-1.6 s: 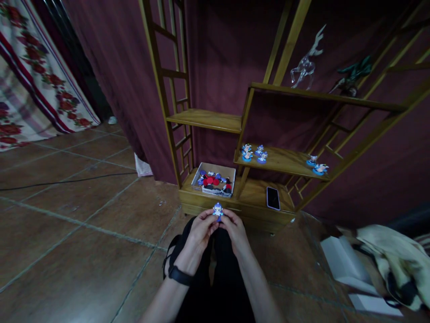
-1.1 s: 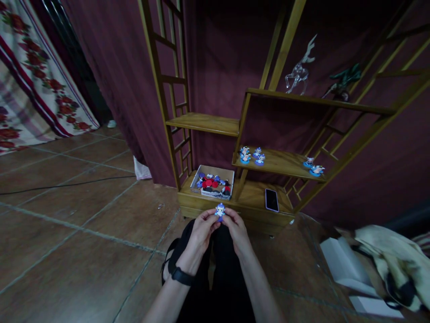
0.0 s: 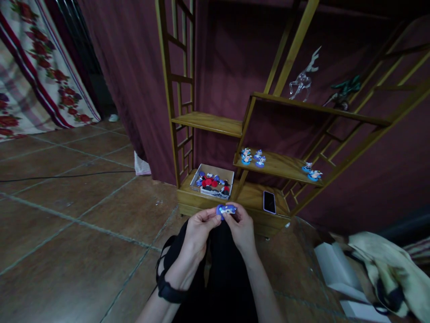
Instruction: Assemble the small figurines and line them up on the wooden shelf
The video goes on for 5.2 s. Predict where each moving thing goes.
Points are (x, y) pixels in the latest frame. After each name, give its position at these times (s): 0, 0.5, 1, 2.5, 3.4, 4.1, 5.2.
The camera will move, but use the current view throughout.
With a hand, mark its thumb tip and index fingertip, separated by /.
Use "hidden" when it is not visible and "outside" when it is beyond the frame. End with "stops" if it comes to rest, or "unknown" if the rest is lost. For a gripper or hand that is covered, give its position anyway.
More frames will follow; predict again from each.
purple and white figurine on a round base: (226, 211) (212, 209) (217, 208) (218, 206) stops
left hand: (222, 217)/(220, 210) (211, 215)/(209, 207) (216, 216)/(212, 207) (217, 212)/(215, 206) (220, 214)/(219, 207) (222, 216)/(219, 206) (221, 211)/(219, 205)

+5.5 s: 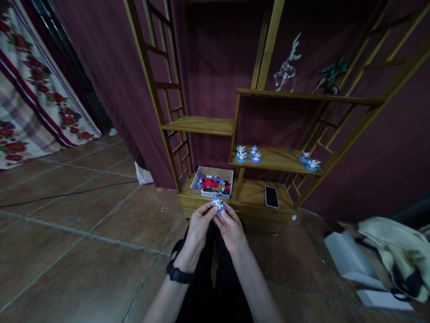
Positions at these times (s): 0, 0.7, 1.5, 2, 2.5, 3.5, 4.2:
purple and white figurine on a round base: (218, 205) (220, 202) (222, 200) (225, 190) (238, 181) (245, 168) (232, 165)
left hand: (219, 210)/(217, 202) (222, 211)/(219, 202) (223, 209)/(219, 201) (226, 195)/(220, 189) (238, 185)/(233, 180) (245, 174)/(241, 170) (230, 172)/(228, 168)
right hand: (224, 212)/(224, 205) (225, 210)/(226, 202) (225, 208)/(225, 202) (227, 195)/(228, 189) (239, 184)/(238, 179) (252, 174)/(250, 169) (239, 171)/(238, 167)

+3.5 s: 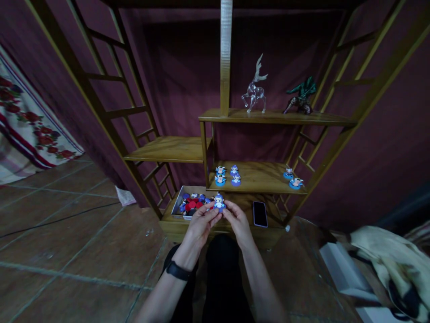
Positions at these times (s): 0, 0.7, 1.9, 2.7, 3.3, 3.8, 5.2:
purple and white figurine on a round base: (219, 203) (203, 201) (196, 209) (190, 208) (192, 214) (192, 217) (202, 208)
left hand: (218, 212)/(215, 204) (201, 210)/(199, 204) (190, 210)/(193, 209) (190, 217)/(188, 207) (187, 216)/(188, 208) (192, 218)/(191, 213) (199, 217)/(201, 209)
right hand: (225, 211)/(225, 202) (209, 211)/(210, 203) (200, 212)/(200, 209) (196, 214)/(197, 208) (196, 218)/(198, 209) (197, 218)/(198, 209) (202, 218)/(205, 211)

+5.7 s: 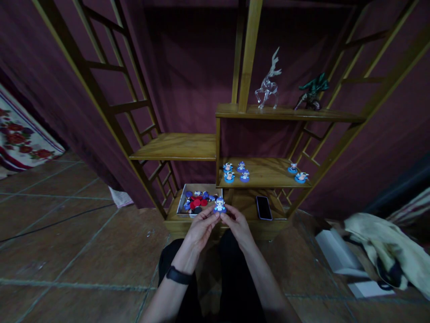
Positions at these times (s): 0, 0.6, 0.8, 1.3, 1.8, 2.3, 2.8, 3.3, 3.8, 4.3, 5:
purple and white figurine on a round base: (220, 205) (220, 206) (221, 206) (223, 205) (225, 207) (225, 208) (225, 205) (225, 205) (232, 214) (233, 209) (233, 201)
left hand: (219, 215)/(219, 205) (222, 216)/(219, 207) (223, 215)/(219, 205) (226, 214)/(218, 202) (227, 214)/(222, 202) (228, 215)/(223, 202) (226, 213)/(224, 206) (224, 213)/(223, 209) (235, 225)/(228, 211) (229, 217)/(227, 207) (232, 209)/(230, 202)
right hand: (223, 215)/(223, 205) (225, 213)/(224, 205) (226, 213)/(225, 205) (229, 212)/(226, 204) (231, 212)/(229, 202) (233, 211)/(231, 201) (233, 212)/(231, 203) (236, 215)/(233, 207) (241, 223)/(237, 213) (238, 218)/(234, 209) (239, 209)/(238, 200)

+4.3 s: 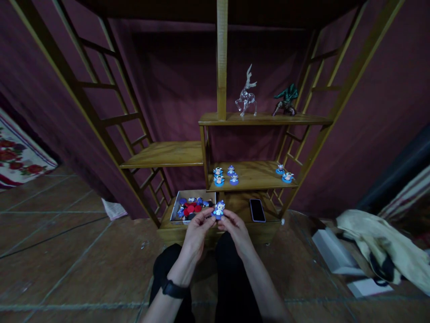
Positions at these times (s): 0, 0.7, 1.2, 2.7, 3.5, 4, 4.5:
purple and white figurine on a round base: (219, 210) (220, 202) (226, 198) (248, 192) (253, 189) (268, 160) (267, 163)
left hand: (215, 218)/(214, 209) (219, 211)/(217, 205) (225, 207)/(223, 200) (244, 198)/(242, 192) (247, 197)/(246, 191) (234, 209)/(234, 204) (223, 215)/(222, 209)
right hand: (223, 218)/(221, 211) (225, 210)/(225, 202) (230, 205)/(229, 198) (246, 200)/(246, 188) (253, 192)/(251, 184) (267, 163)/(266, 159) (269, 168)/(266, 164)

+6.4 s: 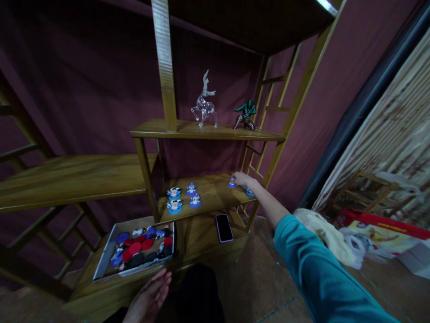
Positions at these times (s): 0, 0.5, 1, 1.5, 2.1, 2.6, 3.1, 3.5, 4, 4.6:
small purple and white figurine piece: (161, 233) (161, 233) (161, 233) (161, 233) (161, 233) (161, 233) (156, 236) (157, 238) (151, 230) (132, 234)
right hand: (232, 184)/(232, 181) (231, 184)/(231, 181) (234, 180)/(231, 178) (234, 172)/(232, 170) (206, 267)/(206, 266) (148, 249)/(146, 250) (158, 237)/(155, 236) (159, 241)/(156, 236) (150, 233)/(148, 229) (130, 238)/(130, 233)

